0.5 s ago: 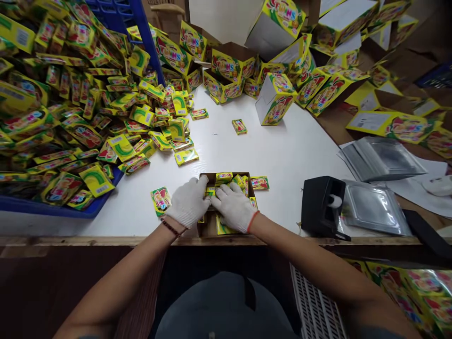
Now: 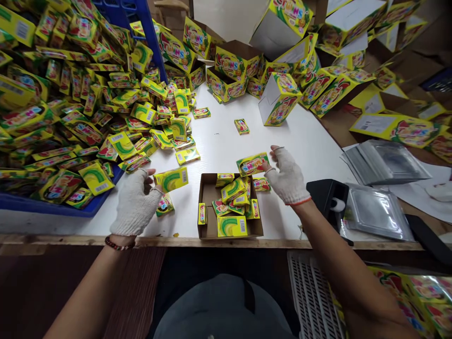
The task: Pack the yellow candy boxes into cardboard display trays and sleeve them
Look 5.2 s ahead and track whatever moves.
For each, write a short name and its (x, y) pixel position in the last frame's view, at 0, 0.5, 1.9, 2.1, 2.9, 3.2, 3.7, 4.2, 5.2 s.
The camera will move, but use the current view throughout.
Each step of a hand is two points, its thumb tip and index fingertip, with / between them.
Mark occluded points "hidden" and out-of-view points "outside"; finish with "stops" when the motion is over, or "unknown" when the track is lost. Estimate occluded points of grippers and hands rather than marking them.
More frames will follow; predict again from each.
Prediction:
yellow candy box: (172, 179) (153, 180) stops
yellow candy box: (253, 165) (263, 163) stops
yellow candy box: hidden hidden hidden hidden (173, 191) (157, 188) stops
yellow candy box: hidden hidden hidden hidden (207, 215) (210, 218) (166, 189) (137, 218) (137, 218)
yellow candy box: (232, 226) (232, 226) (232, 226) (232, 226) (232, 226) (232, 226) (232, 226) (232, 226) (222, 229)
yellow candy box: hidden hidden (237, 197) (237, 197) (237, 197) (233, 195) (227, 190) (227, 199) (208, 180)
left hand: (162, 186)/(157, 173) (225, 179)/(227, 176) (194, 205)/(203, 193) (216, 223)/(222, 218) (178, 196)/(173, 195) (205, 221)/(211, 213) (173, 206)/(172, 191) (224, 193)/(224, 195) (205, 181)/(208, 173)
right hand: (265, 164)/(265, 149) (238, 189)/(230, 187) (258, 169)/(253, 165) (259, 193)/(256, 176) (278, 193)/(274, 175) (238, 208)/(230, 204) (236, 186)/(228, 177) (237, 209)/(235, 201) (231, 230)/(231, 223)

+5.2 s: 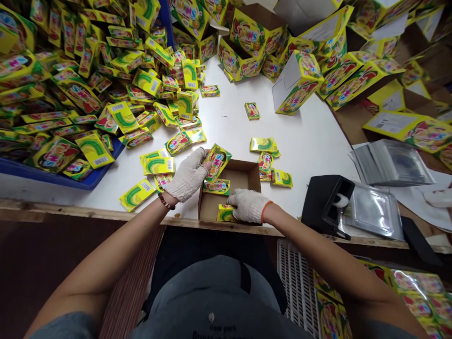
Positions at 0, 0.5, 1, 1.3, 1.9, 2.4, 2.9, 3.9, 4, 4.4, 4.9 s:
yellow candy box: (215, 162) (198, 167) (196, 180) (200, 180) (202, 180) (206, 185) (217, 182) (214, 183) (215, 180) stops
yellow candy box: (216, 186) (216, 186) (217, 190) (219, 188) (217, 197) hidden hidden (215, 195) stops
left hand: (212, 163)/(215, 155) (195, 165)/(190, 152) (191, 179)/(189, 168) (196, 179)/(193, 167) (198, 180)/(192, 167) (211, 188)/(196, 165) (221, 184)/(204, 166) (203, 180)/(204, 167) (191, 178)/(193, 164) (166, 175)/(163, 162) (211, 167)/(218, 153)
right hand: (232, 215)/(231, 208) (248, 178)/(237, 176) (227, 207)/(215, 196) (225, 209)/(214, 204) (223, 196)/(215, 197) (225, 199)/(215, 192) (236, 182)/(230, 172) (224, 184)/(219, 180) (226, 186)/(218, 182) (234, 183)/(225, 176) (223, 182)/(224, 175)

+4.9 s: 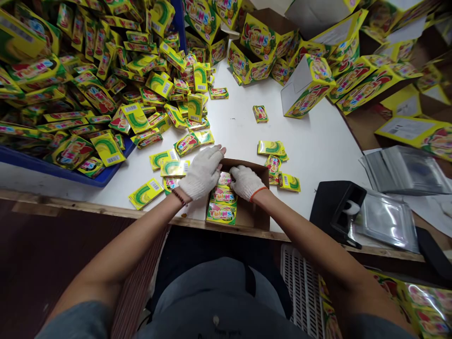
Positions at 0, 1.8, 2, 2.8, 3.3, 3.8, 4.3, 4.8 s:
yellow candy box: (175, 168) (175, 168) (175, 168) (175, 168) (175, 168) (175, 168) (176, 171) (219, 192)
yellow candy box: (225, 179) (239, 189) hidden hidden hidden hidden hidden hidden
left hand: (220, 168)/(228, 154) (233, 180)/(238, 183) (236, 191)/(239, 193) (232, 196)/(230, 197) (227, 203)/(228, 201) (228, 206)/(228, 206) (187, 178)/(192, 168) (222, 195)/(223, 168)
right hand: (231, 184)/(231, 177) (248, 199)/(238, 189) unknown

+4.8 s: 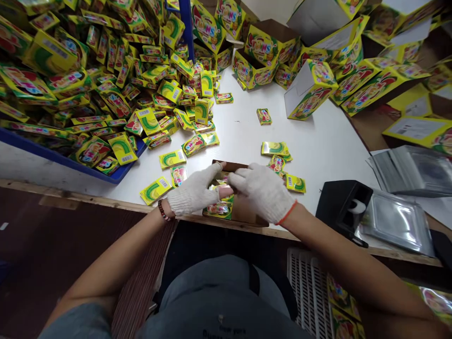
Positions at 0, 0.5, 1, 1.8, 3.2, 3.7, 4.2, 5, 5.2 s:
yellow candy box: (179, 175) (183, 179) (225, 177) (244, 195) (242, 196) (242, 196) hidden hidden hidden
yellow candy box: (172, 159) (172, 159) (172, 159) (172, 159) (172, 159) (175, 155) (214, 178) (241, 205) hidden
yellow candy box: (223, 186) (243, 212) (245, 213) (245, 213) (245, 213) (245, 213) (245, 213) hidden hidden
yellow candy box: (155, 190) (155, 190) (155, 190) (184, 176) (240, 179) (244, 180) (245, 180) (246, 181) hidden
yellow candy box: (193, 145) (193, 145) (193, 145) (193, 145) (193, 145) (193, 145) (193, 145) (204, 143) (218, 158)
left hand: (226, 188)/(227, 164) (189, 188)/(182, 171) (223, 192)/(223, 157) (183, 187)/(181, 166) (221, 188)/(227, 169) (183, 161)/(179, 151) (218, 164)/(230, 165) (205, 157)/(201, 138) (216, 172)/(214, 147)
right hand: (236, 188)/(231, 185) (243, 214)/(240, 210) (228, 180)/(225, 175) (244, 194)/(242, 189) (246, 183)/(244, 181) (245, 190)/(243, 187) (223, 173)/(220, 163) (229, 199)/(227, 200) (224, 191)/(222, 185)

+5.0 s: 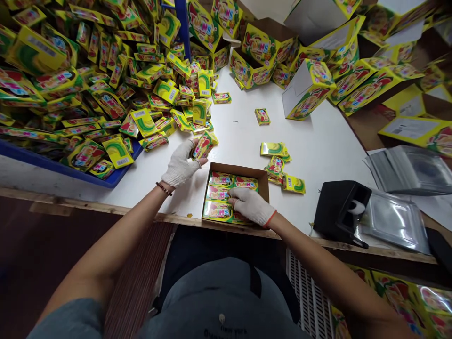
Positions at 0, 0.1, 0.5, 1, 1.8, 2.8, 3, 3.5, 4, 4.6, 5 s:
yellow candy box: (275, 165) (275, 165) (275, 165) (275, 165) (275, 165) (275, 165) (275, 165) (273, 164) (259, 181) (244, 207) (252, 211)
yellow candy box: (203, 146) (218, 161) (228, 184) (218, 192) (223, 193) hidden hidden hidden hidden hidden hidden
yellow candy box: (154, 140) (154, 140) (154, 140) (183, 152) (228, 171) (229, 181) (221, 179) (220, 176) stops
left hand: (204, 160)/(199, 140) (216, 176)/(213, 150) (188, 157)/(183, 145) unknown
right hand: (229, 202)/(227, 203) (224, 194)/(222, 188) (233, 187)/(228, 182) (219, 190)/(218, 190) (240, 173)/(233, 171) (231, 178)/(230, 184) (243, 173)/(241, 176) (268, 164)/(282, 151) (268, 175)/(265, 169) (253, 203)/(248, 204) (273, 175)/(269, 177)

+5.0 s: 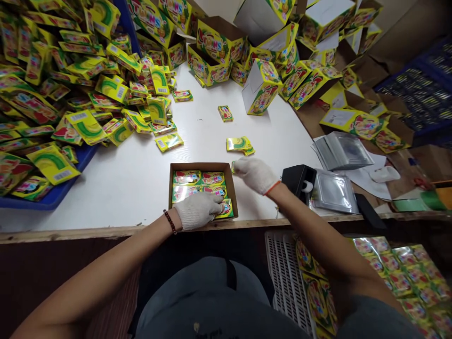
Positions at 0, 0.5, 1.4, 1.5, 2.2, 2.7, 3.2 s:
yellow candy box: (237, 168) (242, 162) (220, 192) (220, 192) (216, 196) stops
yellow candy box: (253, 177) (253, 177) (258, 178) (260, 172) (223, 175) (214, 181) (210, 177)
left hand: (215, 214)/(218, 217) (220, 210)/(221, 209) (218, 184)/(220, 187) (218, 184)/(221, 186) (218, 171)/(216, 166) (209, 179)/(210, 176) (203, 193)/(208, 190)
right hand: (237, 172)/(234, 174) (239, 167)/(240, 151) (258, 182)/(255, 172) (259, 179)/(256, 164) (230, 183)/(227, 166) (222, 182)/(216, 175) (217, 180)/(214, 178)

